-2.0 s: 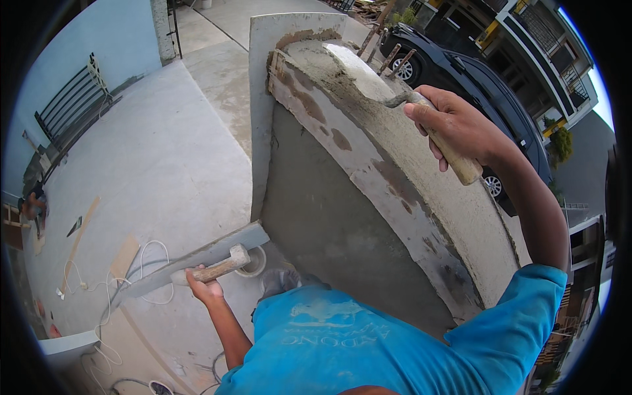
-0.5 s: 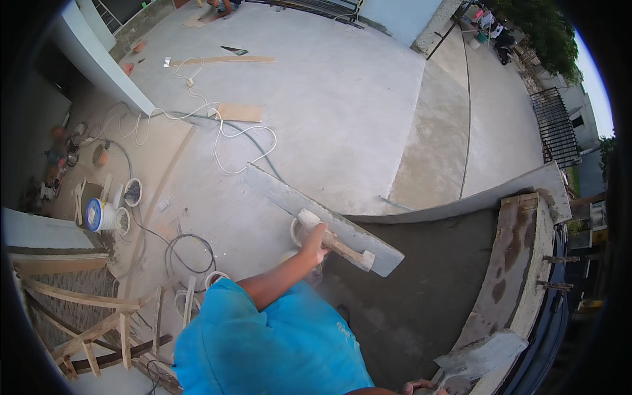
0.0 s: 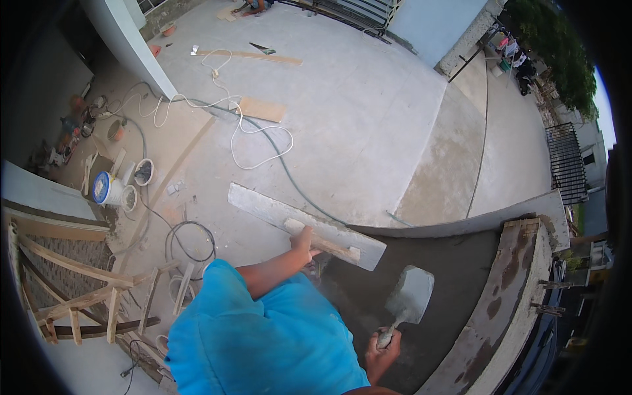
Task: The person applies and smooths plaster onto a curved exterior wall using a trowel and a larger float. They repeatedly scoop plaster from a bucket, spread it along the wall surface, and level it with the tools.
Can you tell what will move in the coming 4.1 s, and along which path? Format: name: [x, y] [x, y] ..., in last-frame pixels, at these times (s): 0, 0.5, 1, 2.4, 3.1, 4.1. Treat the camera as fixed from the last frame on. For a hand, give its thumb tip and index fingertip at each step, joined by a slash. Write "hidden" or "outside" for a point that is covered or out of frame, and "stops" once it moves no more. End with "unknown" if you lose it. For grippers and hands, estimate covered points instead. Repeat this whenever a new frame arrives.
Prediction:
metal trowel with wooden handle: [407, 306] [398, 300] [402, 303] [359, 275] [366, 259] [536, 305]
long plastering float: [308, 227] [302, 220] [300, 211] [297, 159] [281, 122] [333, 189]
left hand: [313, 227]/[308, 231] [310, 222]/[304, 226] [310, 215]/[300, 212] [341, 191]/[327, 156] [303, 182]/[315, 154] [344, 237]/[354, 222]
right hand: [376, 335]/[384, 334] [370, 322]/[376, 326] [372, 315]/[376, 322] [374, 305]/[348, 305] [379, 287]/[387, 277] [515, 303]/[512, 289]

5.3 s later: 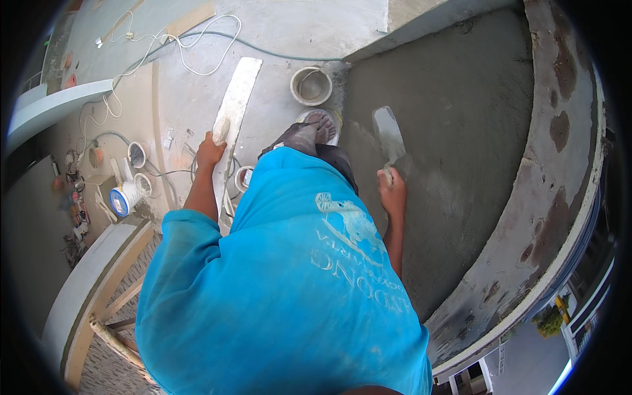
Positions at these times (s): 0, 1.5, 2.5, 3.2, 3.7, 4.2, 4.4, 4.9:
metal trowel with wooden handle: [391, 146] [325, 74] [260, 47] [220, 67] [213, 103] [193, 136] [194, 120] [206, 91]
long plastering float: [227, 128] [220, 144] [257, 177] [283, 174] [294, 177] [300, 167] [294, 168] [255, 186]
left hand: [225, 145]/[211, 135] [222, 155]/[214, 150] [263, 178]/[262, 186] [292, 169]/[296, 178] [301, 172]/[305, 178] [310, 158]/[318, 162] [304, 162]/[312, 167] [268, 175]/[270, 182]
right hand: [379, 172]/[385, 171] [317, 102]/[320, 97] [275, 61]/[278, 58] [231, 68]/[233, 62] [222, 103]/[221, 96] [204, 130]/[199, 125] [205, 112]/[201, 108] [212, 86]/[213, 82]

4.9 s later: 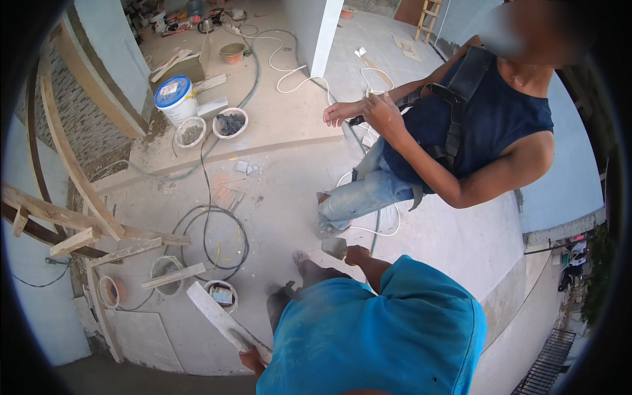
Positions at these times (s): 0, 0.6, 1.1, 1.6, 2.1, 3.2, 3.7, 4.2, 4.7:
metal trowel with wooden handle: [338, 250] [328, 260] [369, 247] [402, 232] [372, 156] [255, 43] [247, 53] [241, 46] [242, 51]
long plastering float: [232, 331] [245, 328] [241, 323] [269, 268] [275, 216] [279, 124] [271, 93] [268, 89] [263, 90]
left hand: [254, 347]/[245, 348] [256, 346]/[252, 348] [250, 340]/[245, 341] [273, 291]/[263, 291] [277, 235]/[264, 236] [297, 103]/[282, 119] [284, 66]/[271, 81] [277, 62]/[265, 75] [272, 63]/[258, 79]
right hand: [348, 260]/[350, 255] [340, 272]/[342, 266] [368, 263]/[371, 262] [400, 242]/[404, 245] [375, 166]/[381, 165] [262, 46]/[263, 44] [250, 54]/[253, 54] [245, 48]/[243, 50] [246, 49]/[247, 49]

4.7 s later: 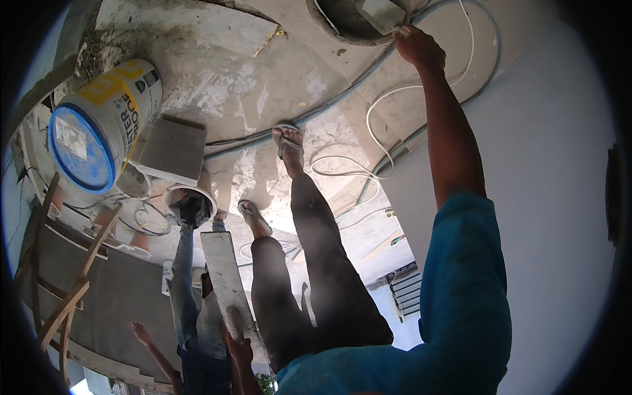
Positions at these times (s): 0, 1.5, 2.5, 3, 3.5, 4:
metal trowel with wooden handle: [385, 18] [365, 19] [358, 22] [368, 24] [367, 20] [397, 16]
long plastering float: [231, 301] [237, 298] [240, 292] [242, 294] [247, 294] [242, 293]
left hand: [246, 341]/[226, 327] [252, 337]/[235, 328] [253, 331]/[238, 321] stops
right hand: [392, 35]/[400, 26] [375, 29]/[383, 28] [366, 27]/[374, 32] [377, 31]/[387, 28] [368, 30]/[375, 31] [403, 23]/[413, 22]

